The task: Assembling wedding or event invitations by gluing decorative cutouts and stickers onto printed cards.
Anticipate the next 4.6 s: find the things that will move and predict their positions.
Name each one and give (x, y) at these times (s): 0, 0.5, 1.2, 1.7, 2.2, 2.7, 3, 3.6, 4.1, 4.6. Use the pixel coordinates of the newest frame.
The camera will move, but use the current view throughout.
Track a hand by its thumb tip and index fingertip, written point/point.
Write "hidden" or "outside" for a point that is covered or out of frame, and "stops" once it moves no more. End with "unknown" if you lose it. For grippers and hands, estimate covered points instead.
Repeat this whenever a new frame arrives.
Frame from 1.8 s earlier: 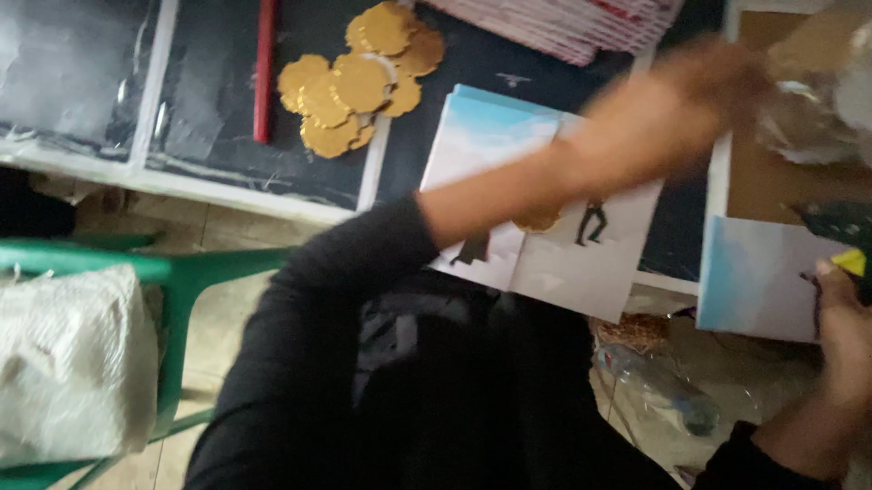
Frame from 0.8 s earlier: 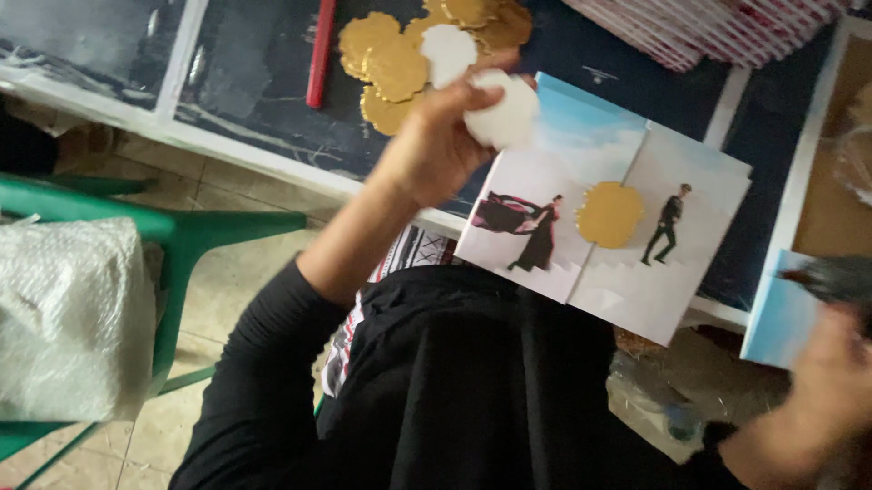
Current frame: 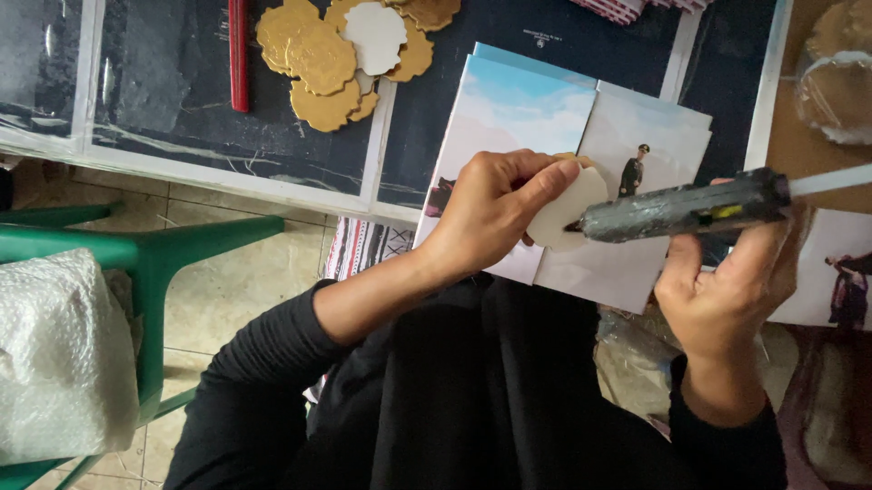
black hot glue gun: (695, 210) (736, 226) (744, 225) (856, 182) hidden hidden hidden (818, 179) stops
gold scalloped seal: (565, 207) (563, 220) (575, 228) (642, 232) (714, 219) (784, 207) (830, 199) (590, 202) (564, 198) (560, 196)
gatefold invitation with couple picture: hidden hidden hidden hidden hidden hidden (688, 43) (560, 190) stops
left hand: (570, 166)/(577, 178) (569, 181)/(575, 191) (585, 190)/(593, 202) (611, 205)/(621, 213) (605, 99)/(605, 128) (544, 54)/(553, 73) (490, 63)/(503, 67) (438, 215)/(415, 189) (517, 231)/(559, 175) (522, 240)/(551, 191)
right hand: (685, 218)/(724, 198) (680, 216)/(763, 206) (756, 226)/(789, 219) (781, 207)/(852, 180) outside outside (844, 200)/(848, 161) (613, 190)/(618, 171) (586, 171)/(593, 167) (585, 173)/(591, 174)

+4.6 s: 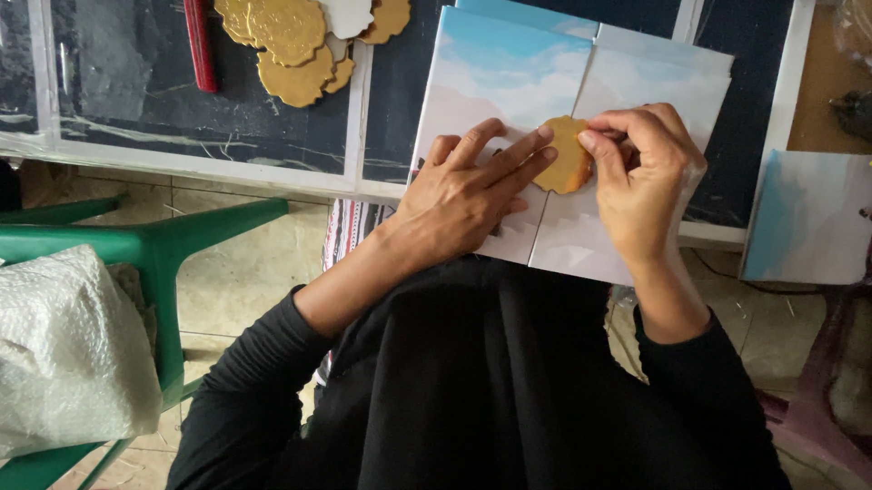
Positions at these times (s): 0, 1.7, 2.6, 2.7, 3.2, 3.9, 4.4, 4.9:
black hot glue gun: (856, 114) hidden outside outside (765, 152) (702, 165) (776, 133) (732, 185)
gold scalloped seal: (287, 27) hidden (429, 66) (477, 81) (581, 120) (572, 157) (580, 195) (566, 172)
left hand: (521, 206)/(551, 150) (356, 58)/(318, 12) (402, 70)/(429, 26) (446, 94)/(468, 50) (539, 130)/(552, 102) (549, 157)/(556, 178) (558, 188)/(555, 209) (541, 167)/(549, 186)
right hand: (589, 127)/(595, 128) outside (851, 177)/outside (857, 182)/outside (698, 196)/(787, 164) (676, 184)/(756, 149) (745, 165)/(821, 140) (732, 194)/(786, 156)

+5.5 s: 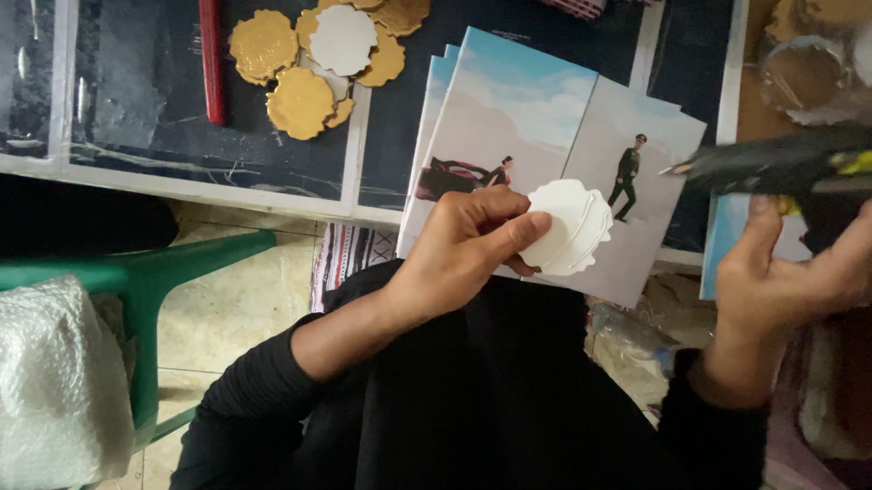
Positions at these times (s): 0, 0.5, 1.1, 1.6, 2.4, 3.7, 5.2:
black hot glue gun: (783, 163) (821, 181) (821, 181) (821, 181) hidden hidden (818, 215)
gold scalloped seal: (565, 227) (609, 251) (581, 180) (569, 182) (572, 177) (572, 177) hidden
gold scalloped seal: (300, 103) (300, 103) (300, 103) (300, 103) (300, 103) hidden (577, 188)
gatefold invitation with couple picture: hidden hidden hidden hidden hidden outside (579, 185)
left hand: (540, 219)/(545, 234) (578, 237)/(583, 253) (518, 195)/(540, 128) (536, 256)/(558, 181) (506, 212)/(490, 116) outside (552, 178)/(552, 183)
right hand: (768, 220)/(840, 189) (605, 261)/(607, 203) (608, 162)/(615, 152) (590, 163)/(594, 149) (691, 193)/(705, 148) (753, 86)/(726, 88) (776, 251)/(845, 231)

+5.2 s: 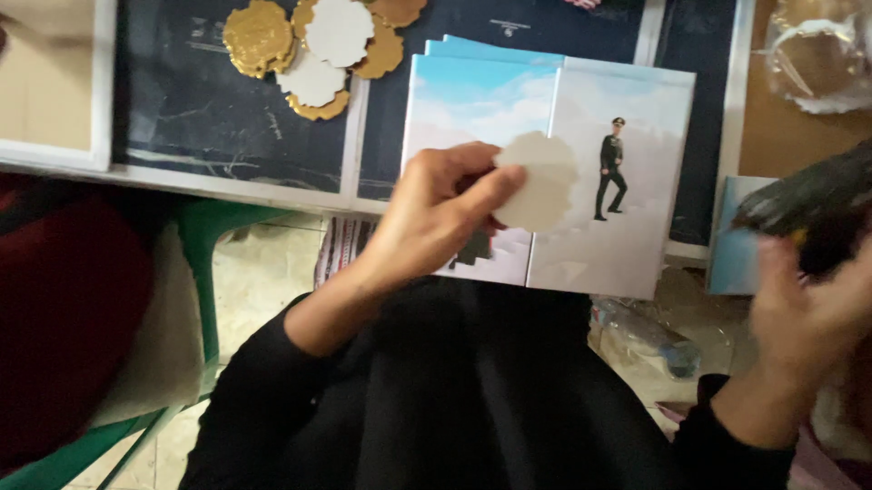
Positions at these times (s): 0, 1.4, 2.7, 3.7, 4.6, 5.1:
black hot glue gun: (811, 197) (709, 241) (792, 171) (792, 171) (792, 171) hidden
gold scalloped seal: (535, 181) (553, 226) (594, 253) (547, 188) (553, 173) (553, 173)
left hand: (510, 173)/(517, 177) (535, 214)/(537, 234) (552, 238)/(558, 260) (503, 320)/(520, 191) (475, 249)/(417, 109) unknown
right hand: (768, 237)/(840, 214) (708, 247)/(784, 208) (663, 219)/(650, 191) (556, 174)/(560, 149) (587, 178)/(589, 172) unknown

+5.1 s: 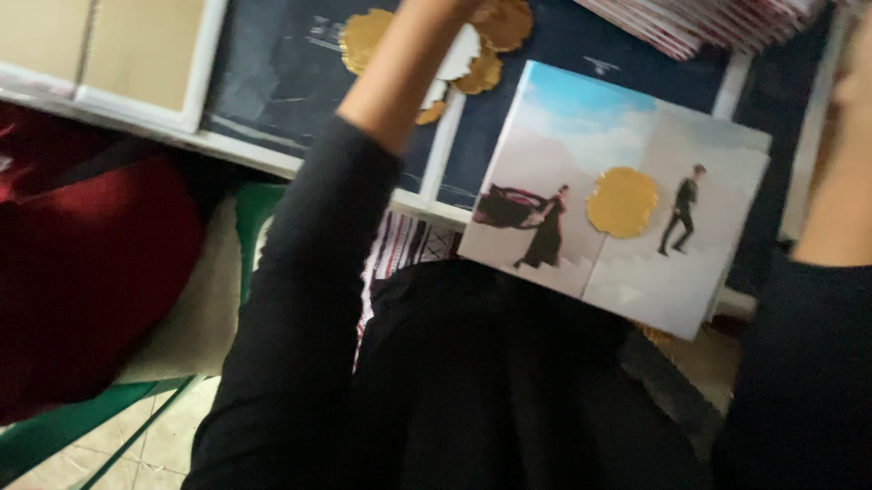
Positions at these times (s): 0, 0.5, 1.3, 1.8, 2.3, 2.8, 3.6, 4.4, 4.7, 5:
black hot glue gun: hidden hidden outside (818, 228) (772, 234) (796, 236) (797, 264) outside outside outside
gold scalloped seal: (369, 41) (371, 59) (372, 76) (626, 186) (634, 226) (624, 240) (625, 233) (637, 232) (669, 266) (650, 232)

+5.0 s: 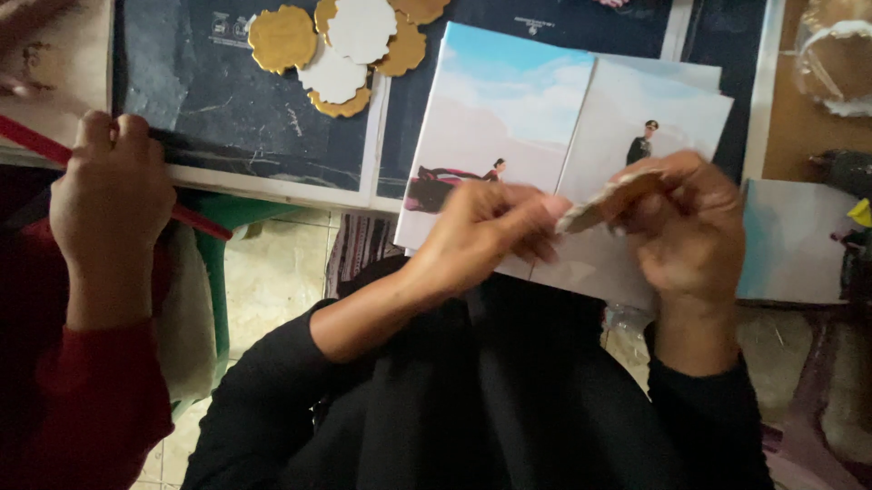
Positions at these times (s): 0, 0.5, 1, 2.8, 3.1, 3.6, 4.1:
black hot glue gun: (847, 169) (847, 169) (847, 169) (847, 169) (847, 169) outside outside
gold scalloped seal: (613, 200) (578, 173) (572, 175) (581, 169) hidden hidden hidden
gold scalloped seal: (282, 38) (282, 38) (282, 38) (282, 38) (254, 0) (247, 12) (554, 136)
gatefold invitation with couple picture: hidden hidden hidden (633, 31) (578, 129) (568, 141) (568, 141)
left hand: (562, 217)/(571, 240) (524, 247)/(541, 153) (538, 274)/(561, 181) (297, 38)/(261, 2) (281, 46)/outside outside (526, 126)/(518, 129)
right hand: (652, 196)/(645, 194) (604, 161)/(610, 150) (600, 160)/(605, 147) (756, 171)/(743, 168) (698, 256)/(697, 266) (862, 226)/outside (796, 245)/outside

